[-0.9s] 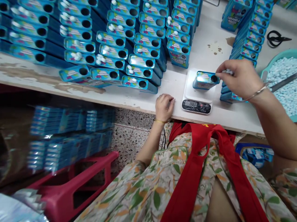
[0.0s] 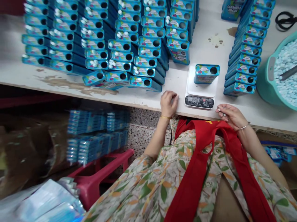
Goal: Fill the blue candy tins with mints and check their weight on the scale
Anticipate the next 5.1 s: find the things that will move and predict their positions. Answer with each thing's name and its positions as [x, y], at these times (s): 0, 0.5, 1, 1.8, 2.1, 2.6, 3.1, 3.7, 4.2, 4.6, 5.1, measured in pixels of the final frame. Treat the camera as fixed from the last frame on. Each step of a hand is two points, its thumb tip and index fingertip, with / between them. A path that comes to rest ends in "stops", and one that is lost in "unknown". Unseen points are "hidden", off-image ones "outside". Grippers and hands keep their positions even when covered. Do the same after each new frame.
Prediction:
blue candy tin: [206, 74] [217, 47] [234, 12] [237, 5] stops
blue candy tin: [179, 51] [179, 51] [179, 51] [208, 73] [210, 78] [207, 77] [207, 77] [228, 36] [231, 21] stops
blue candy tin: [177, 34] [177, 34] [177, 34] [177, 34] [177, 34] [177, 34] [177, 34] [177, 34] [177, 34] [187, 42] [212, 78]
handful of white mints: [222, 113] [223, 118] [224, 115] [228, 120] [228, 116] [234, 100] [227, 66] [254, 100] [254, 111] [236, 110] [241, 114]
left hand: [178, 96]/[177, 95] [216, 52]/[219, 41] [228, 17]/[234, 2] [207, 75]/[207, 72] [212, 79]/[214, 69] [176, 97]/[175, 95] [176, 97]/[176, 97] [224, 44]/[230, 32] [215, 33]/[220, 16] [193, 49]/[189, 46] [217, 80]/[216, 76]
right hand: [218, 108]/[218, 109] [220, 110]/[219, 112] [222, 110]/[220, 110] [223, 114]/[222, 112] [225, 117]/[223, 114] [222, 104]/[223, 102] [214, 74]/[215, 73] [252, 94]/[244, 95] [252, 106]/[248, 105] [233, 108]/[228, 106] [237, 111]/[232, 109]

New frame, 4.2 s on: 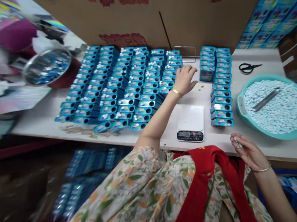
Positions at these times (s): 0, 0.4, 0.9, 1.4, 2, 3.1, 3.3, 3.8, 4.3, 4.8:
blue candy tin: [166, 91] [173, 93] [196, 116] [193, 115] [193, 115] [193, 115] [193, 115] [193, 115] [195, 119] [193, 110]
handful of white mints: [238, 143] [219, 145] [224, 148] [221, 139] [204, 110] [214, 152] [215, 152] [215, 152] [211, 147] [219, 147]
left hand: [195, 83]/[195, 74] [178, 97]/[175, 96] [200, 117]/[199, 114] [169, 127]/[168, 125] [169, 130]/[170, 128] [169, 129]/[169, 128] [171, 128]/[171, 125] [188, 116]/[186, 114] [201, 123]/[199, 122] [193, 112]/[195, 103]
right hand: [234, 139]/[232, 136] [215, 144]/[213, 140] [219, 147]/[217, 143] [212, 140]/[213, 138] [199, 115]/[196, 114] [207, 148]/[209, 146] [209, 149]/[210, 146] [210, 148]/[209, 145] [208, 139]/[205, 141] [215, 141]/[213, 139]

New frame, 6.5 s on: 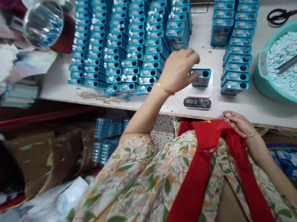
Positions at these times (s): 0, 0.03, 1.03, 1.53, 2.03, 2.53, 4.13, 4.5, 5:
blue candy tin: [177, 38] [177, 38] [177, 38] [177, 38] [177, 38] [177, 38] [194, 58] [203, 79] [198, 77]
handful of white mints: [227, 117] [227, 117] [213, 67] [229, 72] hidden hidden hidden hidden hidden
left hand: [200, 75]/[197, 68] [196, 73]/[193, 67] [178, 90]/[178, 90] [176, 93]/[175, 94] [176, 86]/[177, 83] [200, 89]/[197, 71] [193, 58]/[193, 58] [205, 80]/[204, 76] [175, 86]/[173, 87]
right hand: [224, 116]/[224, 114] [224, 115]/[224, 114] [206, 73]/[204, 69] [221, 66]/[222, 70] [226, 94]/[229, 98] [225, 101]/[227, 105] [235, 110]/[233, 113] [282, 80]/[295, 78] unknown

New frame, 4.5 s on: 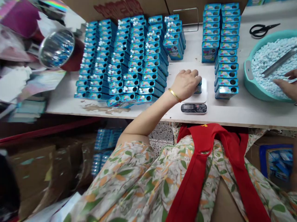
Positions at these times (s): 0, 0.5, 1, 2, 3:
handful of white mints: hidden hidden hidden [213, 76] [195, 78]
left hand: [199, 86]/[198, 83] [172, 94]/[170, 95] [174, 102]/[173, 104] [174, 102]/[173, 104] [184, 95]/[181, 90]

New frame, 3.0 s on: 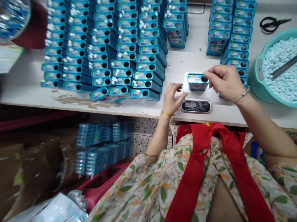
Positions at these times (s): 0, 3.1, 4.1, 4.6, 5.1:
blue candy tin: [174, 33] [174, 33] [200, 79] stops
handful of white mints: hidden hidden hidden [256, 80] [213, 66]
left hand: [188, 92]/[184, 86] [205, 47]/[201, 30] [199, 80]/[198, 73] [173, 104]/[171, 100] [174, 104]/[172, 101]
right hand: [200, 73]/[206, 81] [267, 96]/[282, 90] outside [249, 70]/[252, 75] [201, 72]/[205, 72]

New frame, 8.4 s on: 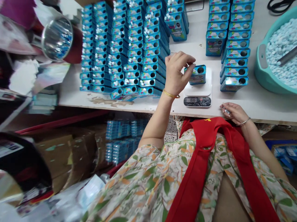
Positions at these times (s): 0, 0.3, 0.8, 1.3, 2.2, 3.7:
blue candy tin: [197, 75] [197, 75] [197, 75] [204, 60] [212, 43] [212, 43]
blue candy tin: [177, 27] [177, 27] [177, 27] [177, 27] [181, 34] [182, 73]
handful of white mints: [226, 111] [226, 111] [226, 111] [227, 112] hidden [195, 58]
left hand: [195, 64]/[195, 65] [194, 65]/[193, 65] [194, 63]/[193, 66] [204, 64]/[207, 54] [187, 30]/[186, 33] [173, 100]/[175, 102]
right hand: [223, 105]/[221, 107] [222, 105]/[221, 107] [222, 104]/[221, 107] [222, 104]/[220, 108] [211, 96]/[211, 90] [187, 64]/[186, 65]

